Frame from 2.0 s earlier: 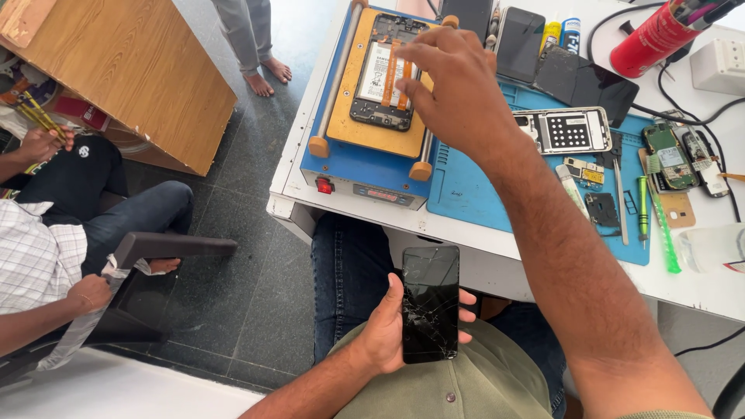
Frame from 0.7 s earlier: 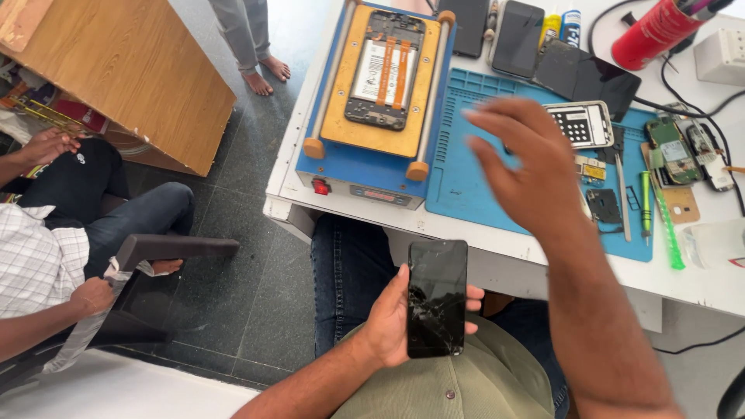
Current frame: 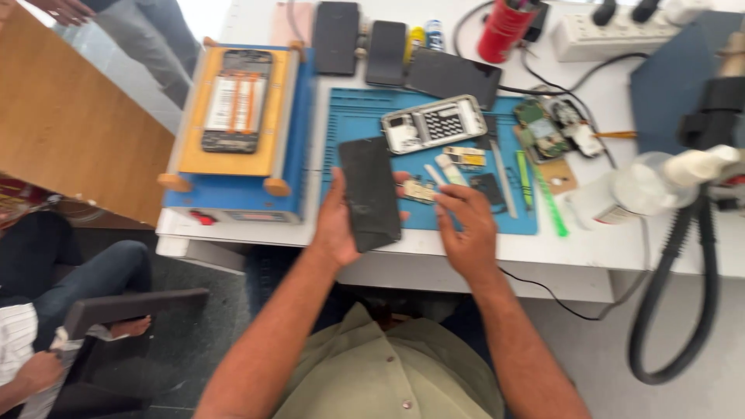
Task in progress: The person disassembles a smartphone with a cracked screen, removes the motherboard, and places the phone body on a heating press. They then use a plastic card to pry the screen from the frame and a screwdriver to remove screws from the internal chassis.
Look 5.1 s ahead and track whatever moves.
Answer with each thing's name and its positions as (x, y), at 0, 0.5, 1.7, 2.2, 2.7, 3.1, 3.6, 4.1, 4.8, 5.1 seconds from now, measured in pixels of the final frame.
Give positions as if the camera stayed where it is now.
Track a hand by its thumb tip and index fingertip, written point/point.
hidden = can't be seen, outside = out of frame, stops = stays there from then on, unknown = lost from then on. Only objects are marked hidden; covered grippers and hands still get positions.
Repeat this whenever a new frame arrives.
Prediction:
black smartphone with cracked screen: (370, 193) (344, 187) (400, 191) (398, 191) (395, 191) (396, 195) (390, 197) stops
left hand: (332, 165)/(387, 158) (300, 159)/(358, 151) (361, 160)/(419, 157) (358, 163)/(415, 159) (355, 162)/(412, 156) (353, 163)/(416, 163) (347, 167)/(408, 164) stops
right hand: (439, 208)/(437, 195) (416, 214)/(414, 201) unknown

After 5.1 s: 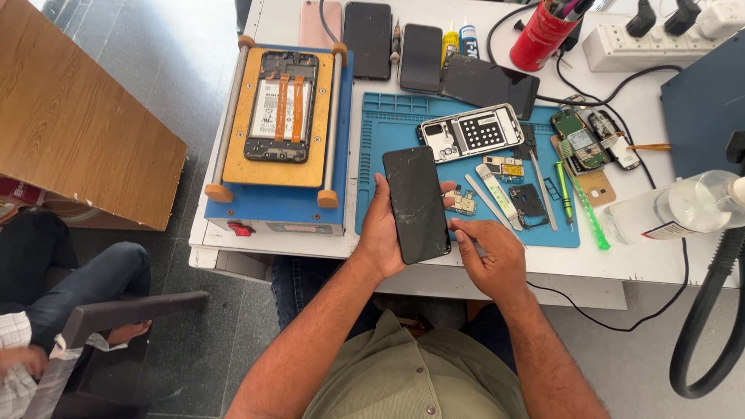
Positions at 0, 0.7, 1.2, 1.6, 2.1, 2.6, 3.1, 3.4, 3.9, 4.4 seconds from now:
black smartphone with cracked screen: (417, 205) (414, 203) (423, 205) (425, 203) (427, 202) (430, 205) (426, 204) (414, 204) (404, 245) (406, 218)
black plastic card with gold lettering: hidden hidden hidden hidden hidden (468, 48) (546, 81) (578, 253) (608, 347) (566, 281)
left hand: (375, 175)/(432, 171) (378, 175)/(430, 169) (383, 175)/(433, 174) (383, 172)/(435, 177) (385, 171)/(440, 176) (389, 172)/(443, 173) (386, 174)/(441, 170) (370, 176)/(436, 171) (339, 241)/(426, 208) (360, 240)/(416, 180)
right hand: (458, 231)/(455, 223) (436, 273)/(451, 225) (447, 257)/(462, 227) (454, 252)/(468, 230) (510, 97)/(551, 57) (456, 66)/(489, 44) (538, 104)/(537, 94) (504, 262)/(511, 235) (488, 315)/(498, 300) (483, 260)/(492, 247)

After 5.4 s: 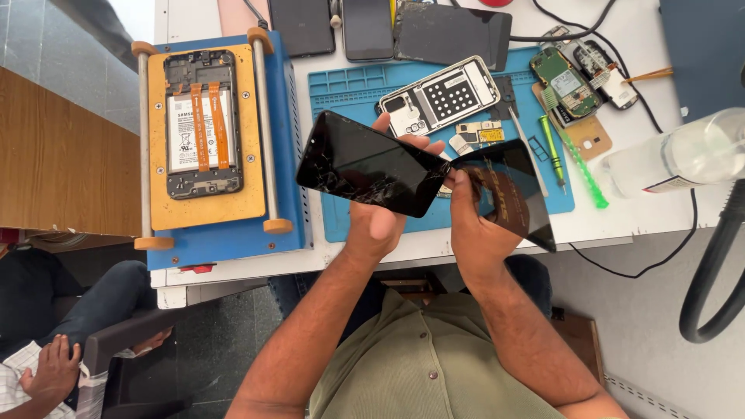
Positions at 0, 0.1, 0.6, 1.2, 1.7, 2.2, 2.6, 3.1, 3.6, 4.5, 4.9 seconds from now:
black smartphone with cracked screen: (372, 164) (373, 166) (366, 163) (370, 159) (374, 160) (380, 162) (402, 169) (408, 172) (415, 166) (389, 172) (380, 172)
black plastic card with gold lettering: (506, 189) (499, 189) (512, 151) (532, 176) (539, 193) (533, 183) (573, 130) (552, 124) (527, 105) (484, 175) (481, 174)
left hand: (381, 229)/(386, 118) (387, 234)/(386, 121) (347, 210)/(401, 138) (301, 168)/(403, 154) (304, 167)/(406, 160) (314, 168)/(417, 160) (339, 166)/(440, 154) (354, 171)/(437, 142) (363, 161)/(435, 166) (422, 193)/(342, 125) (408, 195)/(336, 122)
right hand: (459, 175)/(461, 168) (459, 174)/(461, 168) (445, 174)/(457, 166) (449, 211)/(459, 195) (451, 212)/(460, 193) (458, 208)/(468, 191) (467, 191)/(477, 180) (463, 185)/(468, 179) (451, 177)/(458, 174) (421, 195)/(426, 181) (415, 199)/(418, 184)

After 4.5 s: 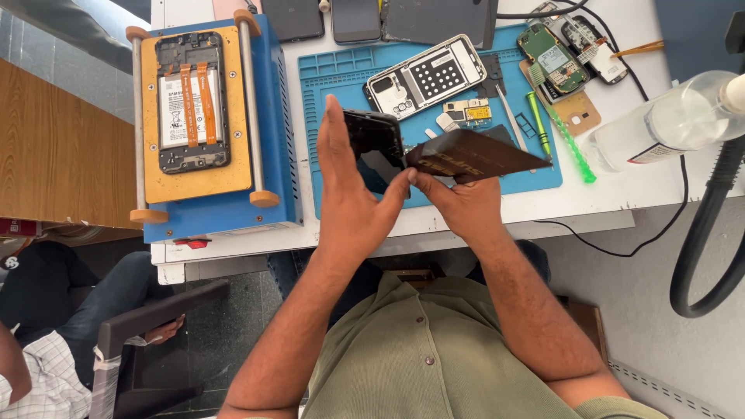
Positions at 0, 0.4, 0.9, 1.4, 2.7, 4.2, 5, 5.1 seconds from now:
black smartphone with cracked screen: (377, 151) (369, 152) (356, 151) (347, 143) (338, 140) (366, 145) (402, 155) (402, 156)
black plastic card with gold lettering: (475, 155) (471, 154) (506, 156) (486, 110) (433, 198) (472, 117) (546, 98) (531, 110)
left hand: (411, 174)/(328, 104) (398, 175)/(324, 103) (386, 171)/(309, 101) (368, 155)/(289, 95) (367, 148)/(272, 105) (403, 166)/(318, 97) (418, 183)/(359, 123) (418, 182)/(361, 125)
right hand: (413, 176)/(418, 163) (407, 181)/(410, 166) (430, 176)/(440, 162) (438, 180)/(444, 168) (402, 188)/(407, 178) (398, 158)/(405, 152) (450, 153)/(454, 145) (450, 158)/(454, 146)

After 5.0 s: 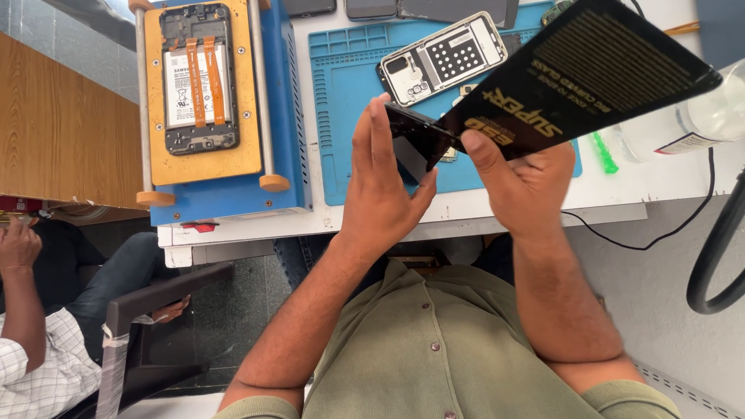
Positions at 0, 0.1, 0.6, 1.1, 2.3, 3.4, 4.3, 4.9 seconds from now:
black smartphone with cracked screen: (416, 140) (417, 141) (413, 144) (407, 144) (374, 164) (410, 194) (407, 176) (405, 174)
black plastic card with gold lettering: (576, 81) (559, 94) (512, 135) (528, 103) (549, 74) (537, 82) stops
left hand: (431, 169)/(373, 105) (431, 168)/(376, 108) (438, 171)/(371, 105) (439, 173)/(357, 108) (357, 182)/(398, 116) (388, 218)/(431, 175) (398, 202)/(439, 141) (387, 193)/(432, 136)
right hand: (468, 139)/(472, 130) (467, 145)/(472, 131) (453, 152)/(463, 129) (451, 148)/(457, 136) (521, 122)/(565, 81) (415, 199)/(412, 174) (429, 214)/(437, 160) (425, 214)/(420, 203)

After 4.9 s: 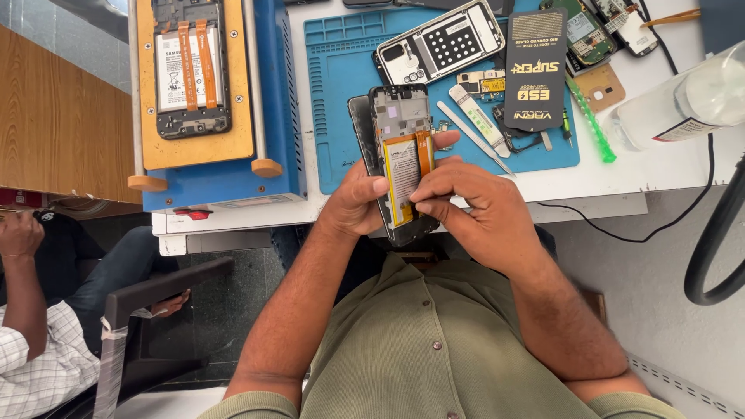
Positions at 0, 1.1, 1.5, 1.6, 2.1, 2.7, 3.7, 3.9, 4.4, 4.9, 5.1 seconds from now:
black smartphone with cracked screen: (402, 164) (394, 161) (388, 156) (390, 157) (388, 157) (418, 162) (474, 156) (460, 165) (461, 168) (450, 162) (415, 159)
left hand: (383, 183)/(430, 126) (372, 176)/(418, 114) (371, 175)/(412, 111) (372, 177)/(414, 114) (371, 176)/(412, 112) (438, 206)/(416, 98) (463, 194)/(415, 76) (437, 191)/(395, 82) (439, 196)/(405, 97) (399, 169)/(403, 110) (388, 173)/(384, 101)
right hand: (421, 204)/(416, 193) (435, 237)/(435, 232) (437, 221)/(442, 190) (433, 222)/(440, 184) (432, 227)/(444, 190) (431, 244)/(475, 144) (470, 249)/(519, 144) (454, 258)/(517, 148) (448, 258)/(520, 151) (444, 250)/(513, 151) (432, 238)/(500, 138)

